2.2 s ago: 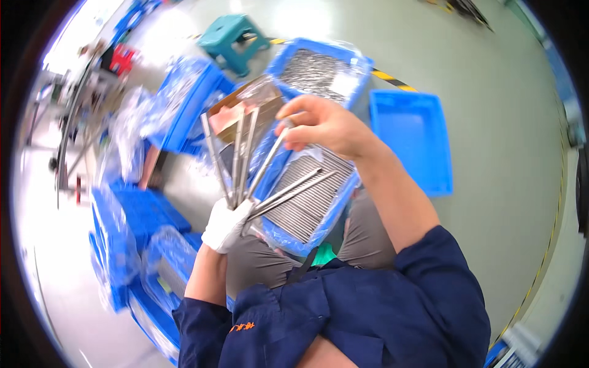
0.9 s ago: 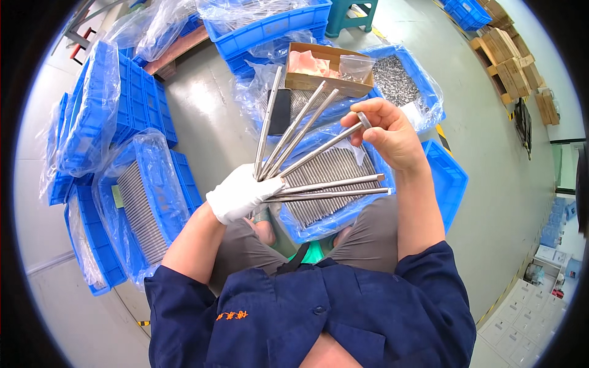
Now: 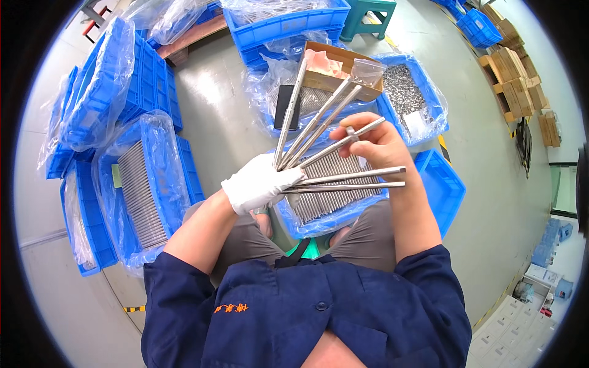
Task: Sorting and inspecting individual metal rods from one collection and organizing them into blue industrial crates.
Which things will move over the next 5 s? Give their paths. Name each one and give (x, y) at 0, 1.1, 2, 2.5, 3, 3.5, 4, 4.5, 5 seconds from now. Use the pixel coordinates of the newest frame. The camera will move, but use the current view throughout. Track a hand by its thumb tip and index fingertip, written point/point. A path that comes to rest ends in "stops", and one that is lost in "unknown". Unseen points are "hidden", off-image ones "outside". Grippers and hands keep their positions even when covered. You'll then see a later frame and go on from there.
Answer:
bunch of steel rods: (315, 155) (323, 170) (320, 184) (323, 176) (322, 175) (326, 159) stops
small metal ring gauge: (352, 135) (380, 112) (409, 111) (382, 125) (378, 125) (348, 140) (396, 107) (370, 119) (372, 114)
left hand: (302, 173)/(297, 179) (303, 182)/(293, 201) (298, 198)/(285, 210) (297, 191)/(285, 206) (297, 191)/(285, 209) (301, 175)/(300, 189) (298, 181)/(292, 193) (299, 176)/(294, 179) (301, 174)/(295, 176)
right hand: (341, 153)/(333, 129) (383, 115)/(370, 102) (404, 118)/(395, 103) (384, 132)/(373, 113) (380, 132)/(370, 115) (346, 153)/(338, 133) (403, 107)/(393, 98) (372, 122)/(363, 112) (371, 117)/(365, 103)

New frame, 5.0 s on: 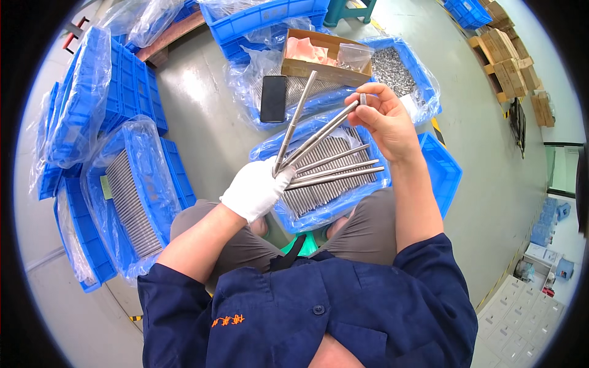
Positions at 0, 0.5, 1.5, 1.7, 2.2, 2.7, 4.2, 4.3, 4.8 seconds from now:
bunch of steel rods: (313, 152) (309, 151) (312, 154) (309, 153) (302, 148) (326, 187) (349, 253) (348, 253) (347, 264)
small metal ring gauge: (363, 100) (357, 104) (359, 107) (356, 107) (309, 131) (358, 101) (347, 219) (332, 232) (444, 141)
left hand: (290, 169)/(283, 171) (286, 166)/(280, 167) (293, 174)/(285, 178) (290, 175)/(284, 177) (286, 162)/(278, 162) (307, 207)/(294, 218) (327, 275)/(316, 275) (327, 277)/(317, 278) (319, 292)/(313, 287)
right hand: (361, 104)/(354, 89) (358, 107)/(348, 95) (360, 111)/(352, 103) (353, 113)/(346, 101) (308, 137)/(303, 127) (366, 102)/(354, 91) (347, 237)/(333, 214) (341, 244)/(328, 223) (446, 146)/(437, 133)

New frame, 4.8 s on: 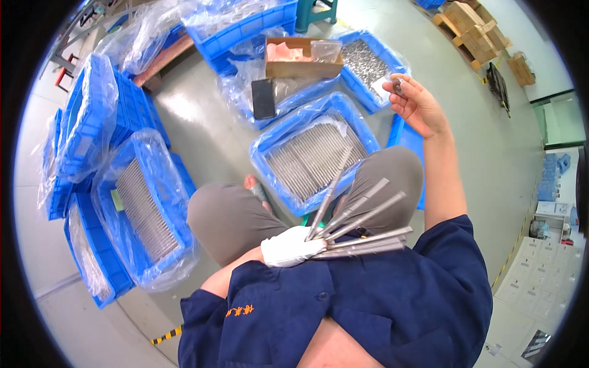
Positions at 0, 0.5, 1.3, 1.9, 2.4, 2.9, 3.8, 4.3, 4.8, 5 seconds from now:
bunch of steel rods: (348, 217) (283, 180) (303, 121) (277, 87) (275, 92) (272, 93) (272, 93) (279, 97) (282, 99) (255, 110)
small metal ring gauge: (397, 86) hidden hidden hidden (334, 63) (325, 71) (340, 62) (334, 68) (298, 91) (284, 102)
left hand: (327, 248)/(322, 250) (300, 208)/(299, 212) (276, 132)/(296, 129) (277, 114)/(283, 126) (277, 119)/(277, 132) (280, 120)/(282, 129) (271, 129)/(275, 134) (271, 126)/(273, 127) (269, 128)/(265, 126) (251, 128)/(253, 134)
right hand: (399, 89)/(390, 83) (318, 180)/(306, 154) (282, 131)/(282, 136) (312, 88)/(305, 84) (329, 69)/(320, 59) (323, 72)/(316, 61) (338, 72)/(329, 58) (339, 67)/(325, 63) (309, 98)/(301, 91) (284, 110)/(278, 101)

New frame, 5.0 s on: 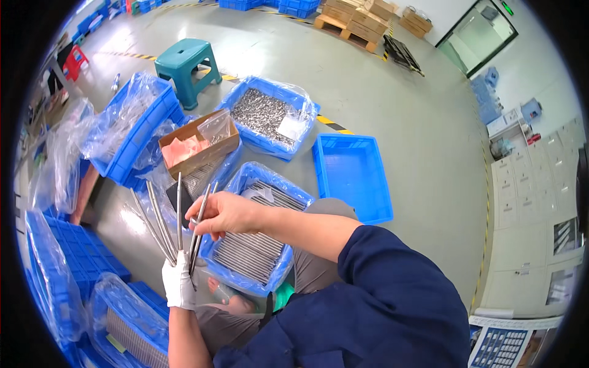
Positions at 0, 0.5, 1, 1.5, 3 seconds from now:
bunch of steel rods: (179, 230) (199, 232) (197, 236) (197, 235) (217, 238)
small metal ring gauge: (195, 222) (211, 174) (210, 197) (204, 213) (218, 198)
left hand: (182, 250)/(188, 253) (197, 255)/(202, 266) (198, 260)/(204, 270) (198, 260)/(204, 270) (207, 263)/(217, 266)
right hand: (199, 232)/(191, 222) (216, 176)/(206, 169) (215, 205)/(201, 194) (210, 227)/(196, 214) (224, 206)/(208, 194)

